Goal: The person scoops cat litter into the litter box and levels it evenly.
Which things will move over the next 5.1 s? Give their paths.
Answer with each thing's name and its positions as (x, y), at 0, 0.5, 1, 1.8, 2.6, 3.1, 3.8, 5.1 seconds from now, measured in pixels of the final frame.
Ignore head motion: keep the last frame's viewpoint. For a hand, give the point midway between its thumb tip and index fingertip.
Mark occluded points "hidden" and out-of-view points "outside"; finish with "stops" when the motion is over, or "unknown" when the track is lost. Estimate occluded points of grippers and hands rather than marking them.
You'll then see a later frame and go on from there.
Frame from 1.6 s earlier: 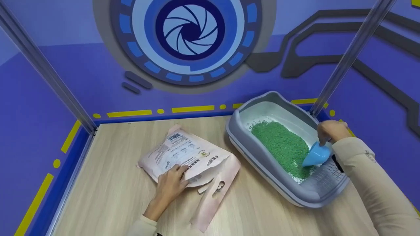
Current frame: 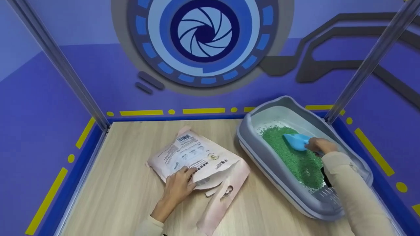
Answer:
blue plastic scoop: hidden hidden (289, 135) (286, 144) (303, 135) (315, 139) (282, 169) (266, 189)
left hand: (197, 178) (197, 178) (197, 177) (197, 178) (196, 177) (196, 178) (197, 181) (198, 195)

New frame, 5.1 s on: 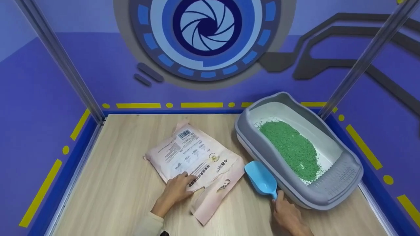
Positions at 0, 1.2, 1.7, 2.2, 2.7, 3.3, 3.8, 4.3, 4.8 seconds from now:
blue plastic scoop: (264, 181) (261, 172) stops
pink cat litter bag: (196, 162) (195, 164) (191, 165) (188, 162) (188, 160) (187, 159) (187, 159) (186, 157) (185, 155)
left hand: (197, 187) (191, 193) (189, 194) (194, 196) (189, 189) (191, 196) (189, 195) (188, 190) (190, 185)
right hand: (278, 201) (241, 174) (235, 175) (229, 174) (229, 167) (226, 169) (225, 169) (224, 167) (222, 160)

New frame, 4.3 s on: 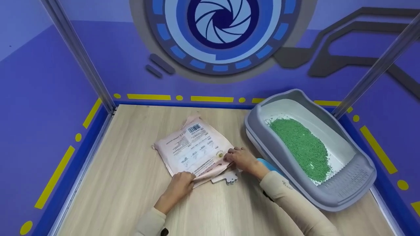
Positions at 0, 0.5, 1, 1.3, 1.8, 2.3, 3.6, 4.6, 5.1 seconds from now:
left hand: (196, 183) (198, 178) (188, 166) (187, 167) (192, 171) (195, 171) (195, 174) (188, 177) (189, 178)
right hand: (232, 162) (231, 156) (225, 149) (224, 146) (224, 148) (223, 152) (235, 177) (233, 180) (230, 177)

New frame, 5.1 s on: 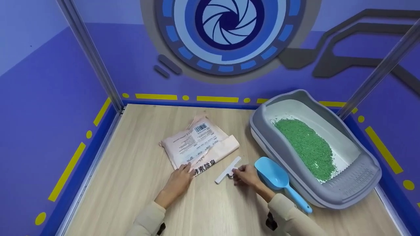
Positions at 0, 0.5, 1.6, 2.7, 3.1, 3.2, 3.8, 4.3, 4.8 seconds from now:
white sealing clip: (228, 170) (225, 171) (226, 163) (227, 160) (228, 147) (225, 144) (226, 144) (230, 139) (227, 164)
right hand: (236, 175) (233, 171) (228, 168) (231, 165) (228, 154) (227, 152) (228, 150) (231, 147) (232, 169)

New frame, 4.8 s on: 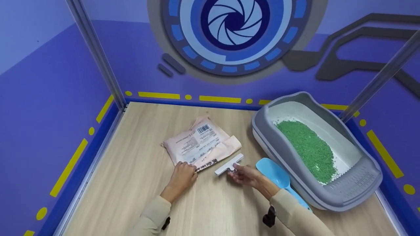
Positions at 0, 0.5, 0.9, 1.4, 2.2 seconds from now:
white sealing clip: (229, 165) (221, 165) (220, 162) (217, 159) hidden
right hand: (234, 169) (227, 170) (223, 167) (221, 164) unknown

